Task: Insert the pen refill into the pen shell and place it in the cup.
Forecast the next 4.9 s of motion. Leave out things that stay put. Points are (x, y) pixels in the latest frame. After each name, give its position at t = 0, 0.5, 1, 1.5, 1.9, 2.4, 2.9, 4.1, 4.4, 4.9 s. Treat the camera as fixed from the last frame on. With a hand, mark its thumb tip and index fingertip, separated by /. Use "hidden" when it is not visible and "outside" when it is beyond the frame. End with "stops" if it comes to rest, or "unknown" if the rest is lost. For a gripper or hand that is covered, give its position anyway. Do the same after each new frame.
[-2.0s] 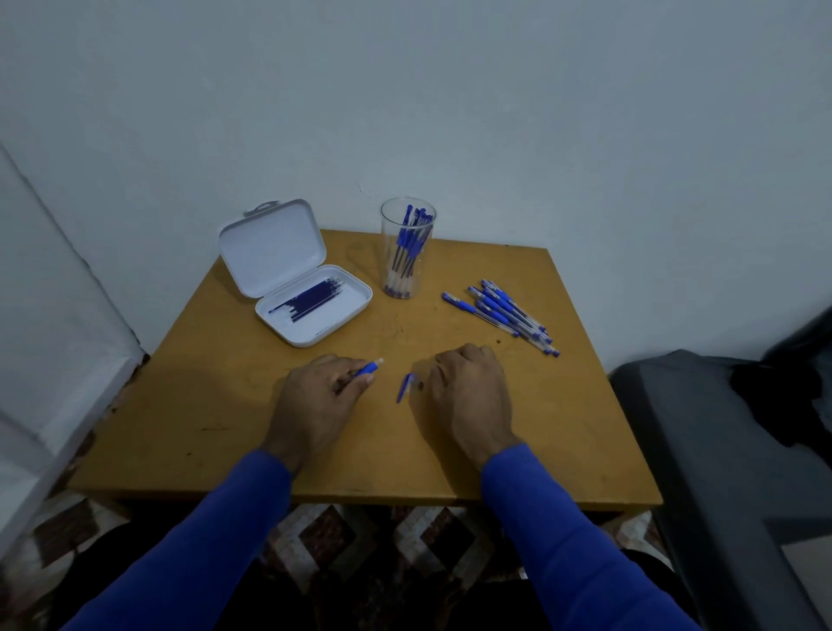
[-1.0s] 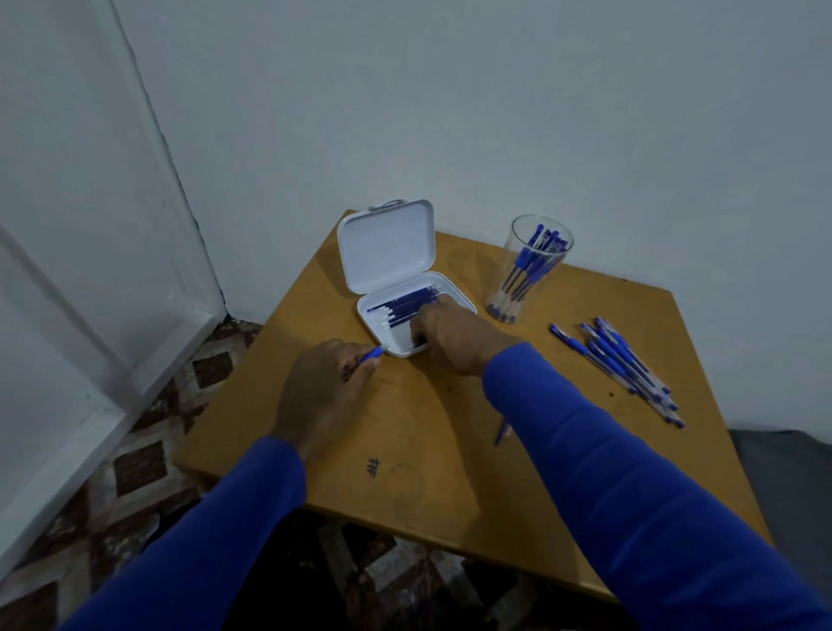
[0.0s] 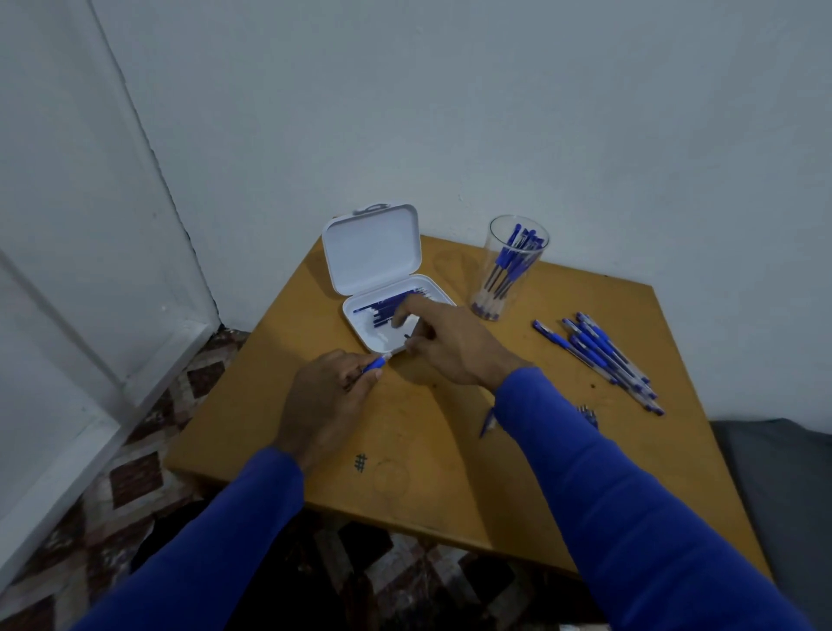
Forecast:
clear pen barrel with blue grip: (368, 370) (428, 406) (462, 423) (465, 421) (465, 420) (462, 419) (462, 420) (463, 429) stops
blue ink refill: (411, 338) (499, 358) (544, 380) (548, 388) (523, 396) (473, 415) hidden hidden hidden hidden
left hand: (376, 366)/(376, 354) (441, 408)/(443, 388) (476, 423)/(481, 403) (478, 424)/(484, 405) (478, 423)/(485, 407) (475, 420)/(479, 399) (475, 421)/(477, 400) (476, 431)/(483, 409) stops
right hand: (412, 340)/(398, 328) (482, 375)/(471, 372) (523, 385)/(510, 395) (528, 392)/(517, 399) (505, 398)/(496, 401) (532, 384)/(513, 396) (512, 413)/(509, 404) (511, 424)/(502, 411) (504, 417)/(501, 417) (502, 416)/(498, 422)

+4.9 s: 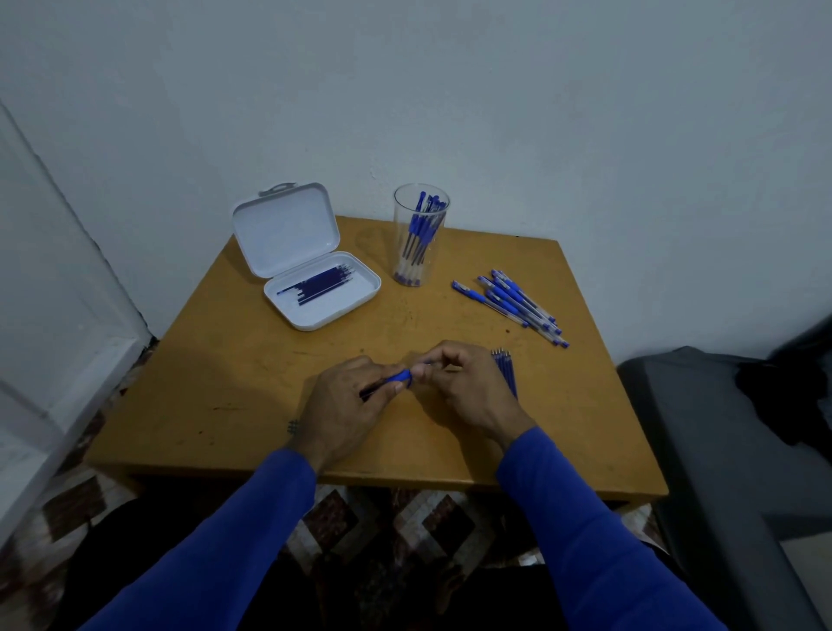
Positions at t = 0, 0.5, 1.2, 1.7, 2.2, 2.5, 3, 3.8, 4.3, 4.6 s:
clear pen barrel with blue grip: (386, 381) (386, 381) (383, 381) (381, 377) (382, 377) (383, 377) (388, 380) (387, 378) (412, 332) (440, 256)
blue pen cap: (412, 378) (412, 378) (412, 378) (412, 378) (437, 353) (433, 355) (428, 365) (421, 363) (441, 301) (463, 206)
left hand: (400, 382)/(407, 362) (399, 381)/(405, 361) (397, 380)/(404, 361) (394, 378)/(398, 360) (395, 376)/(398, 359) (395, 378)/(398, 358) (396, 383)/(399, 366) (395, 381)/(398, 371) (395, 356)/(401, 327) (424, 329)/(416, 301)
right hand: (419, 363)/(417, 369) (417, 354)/(416, 368) (414, 364)/(412, 369) (421, 360)/(425, 350) (439, 351)/(447, 347) (432, 356)/(440, 350) (428, 366)/(430, 364) (422, 363)/(428, 360) (435, 307)/(443, 296) (455, 223)/(459, 206)

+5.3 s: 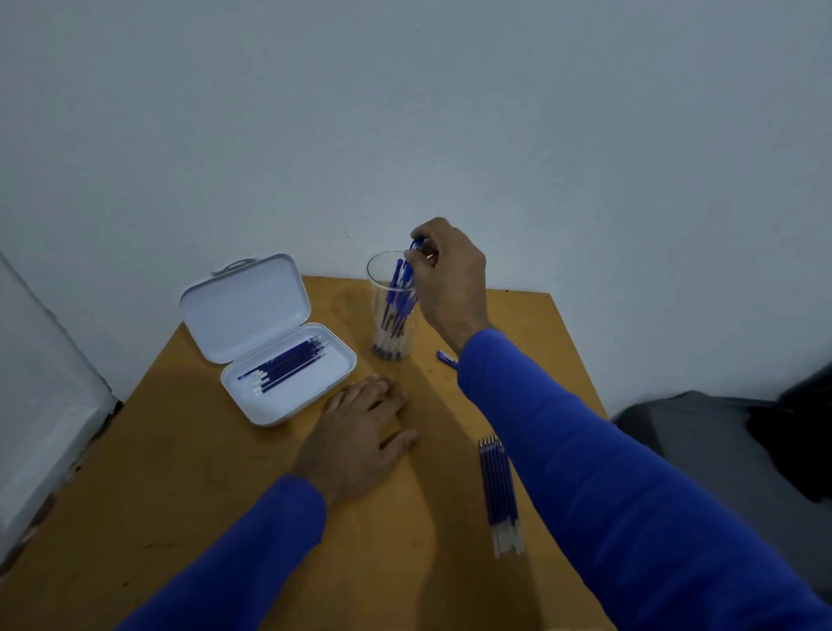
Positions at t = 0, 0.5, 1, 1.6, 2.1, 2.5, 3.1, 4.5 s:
clear pen barrel with blue grip: (482, 382) (482, 382) (482, 382) (477, 382) (408, 454) (355, 508) (347, 520) (347, 516)
blue pen cap: (446, 358) (446, 358) (446, 358) (453, 359) (425, 402) (387, 463) (386, 496) (412, 479)
left hand: (414, 428)/(406, 386) (414, 428)/(405, 389) (412, 426)/(405, 387) (413, 427)/(404, 389) (387, 454)/(395, 438) (377, 501)/(378, 463) (367, 515)/(371, 506) (363, 508)/(369, 500)
right hand: (414, 248)/(416, 239) (432, 267)/(426, 267) (489, 387)/(478, 373) (479, 387)/(474, 375) (404, 440)/(420, 397) (373, 474)/(380, 446) (382, 490)/(377, 481) (406, 462)/(405, 457)

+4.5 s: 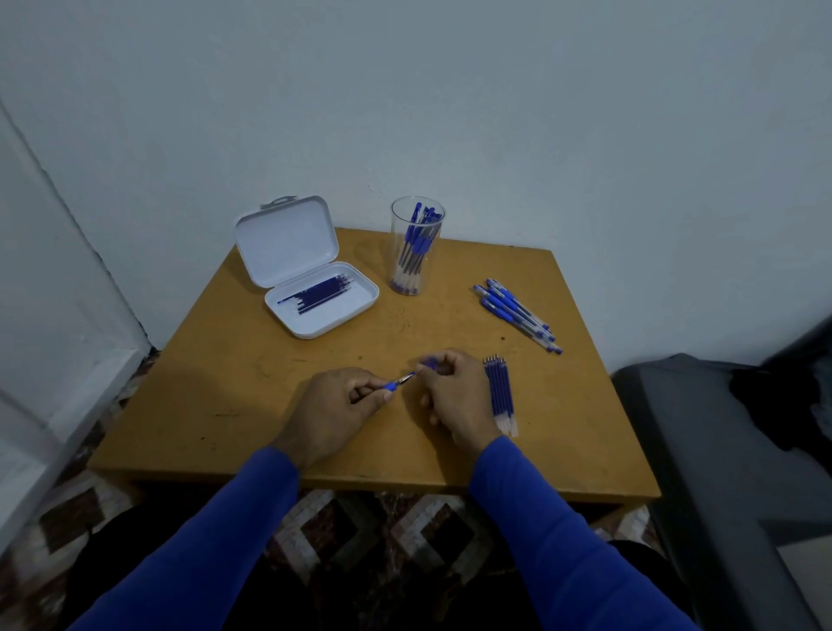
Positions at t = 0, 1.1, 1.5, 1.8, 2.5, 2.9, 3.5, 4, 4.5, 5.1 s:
blue pen cap: (430, 363) (397, 378) stops
small metal pen tip: (406, 379) (401, 386) (403, 394) (402, 396) (399, 385) (399, 384) (421, 375) (416, 378) hidden hidden
left hand: (389, 394)/(394, 387) (385, 404)/(389, 379) (383, 405)/(388, 390) (387, 406)/(388, 393) (384, 400)/(388, 381) (383, 401)/(388, 382) (382, 397)/(387, 380) (382, 394)/(385, 377) stops
right hand: (423, 363)/(423, 360) (403, 371)/(406, 394) (405, 379)/(407, 395) (406, 385)/(404, 397) (403, 378)/(401, 380) (402, 375)/(400, 379) (423, 376)/(417, 370) (418, 376)/(412, 368) (421, 374)/(421, 363) (424, 350)/(420, 349)

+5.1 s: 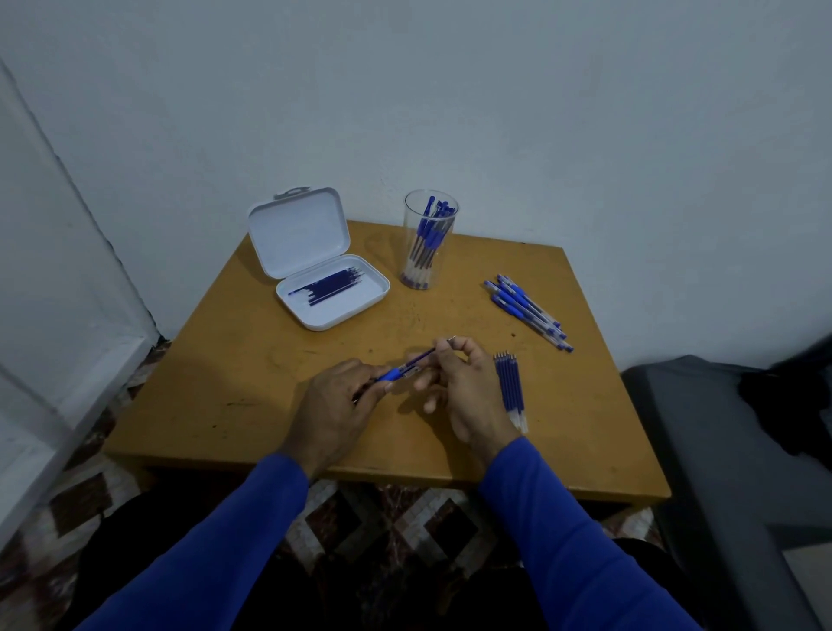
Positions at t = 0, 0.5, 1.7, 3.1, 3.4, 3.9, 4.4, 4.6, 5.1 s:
clear pen barrel with blue grip: (376, 381) (376, 380) (379, 374) (366, 356) (317, 334) (275, 324) stops
blue ink refill: (413, 363) (454, 342) (489, 369) hidden hidden hidden hidden hidden hidden
left hand: (387, 381)/(392, 369) (388, 381)/(391, 369) (388, 371)/(389, 361) (376, 353)/(376, 347) (324, 334)/(321, 324) (280, 320)/(282, 315) stops
right hand: (436, 344)/(431, 343) (465, 329)/(458, 328) (486, 367)/(498, 362) (435, 334)/(437, 331) (374, 303)/(369, 302) (333, 293)/(322, 290) (326, 301)/(316, 294) (318, 304)/(311, 297) (320, 300)/(300, 304)

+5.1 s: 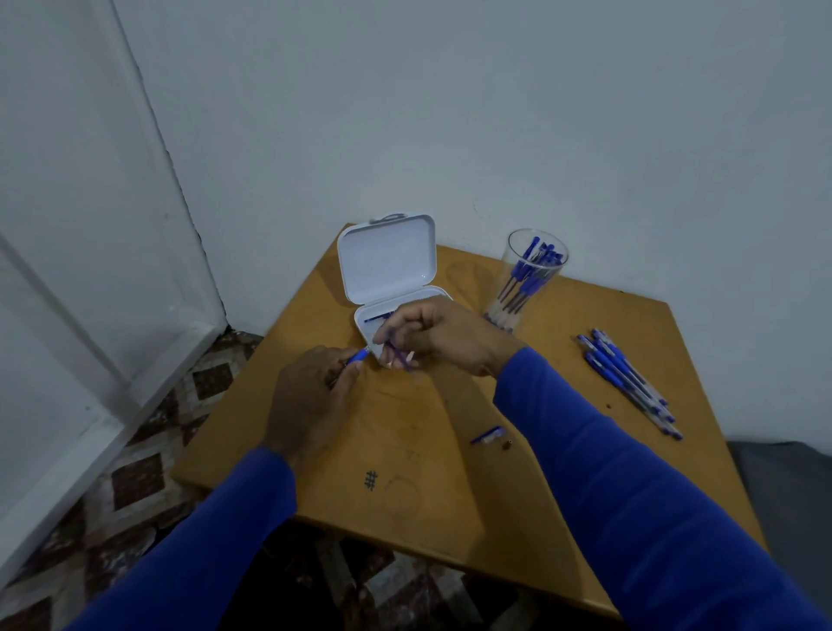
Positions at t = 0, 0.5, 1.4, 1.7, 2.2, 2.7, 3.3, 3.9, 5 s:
clear pen barrel with blue grip: (351, 360) (396, 404) (474, 449) (475, 450) (473, 450) (474, 455) (476, 463) stops
small metal pen tip: (506, 446) (506, 446) (506, 446) (506, 446) (506, 446) (520, 445) (516, 459) stops
blue ink refill: (398, 353) (464, 356) (537, 420) (512, 435) (482, 445) hidden hidden hidden hidden
left hand: (356, 361)/(357, 353) (407, 405)/(407, 393) (486, 450)/(494, 434) (485, 453)/(493, 437) (486, 451)/(488, 433) (487, 458)/(491, 439) (491, 466)/(494, 443) stops
right hand: (405, 344)/(383, 346) (453, 363)/(440, 375) (514, 425)/(502, 437) (515, 428)/(507, 443) (545, 419)/(528, 432) (530, 433)/(524, 431) (523, 449)/(513, 445) (524, 445)/(511, 458) (521, 443)/(509, 449)

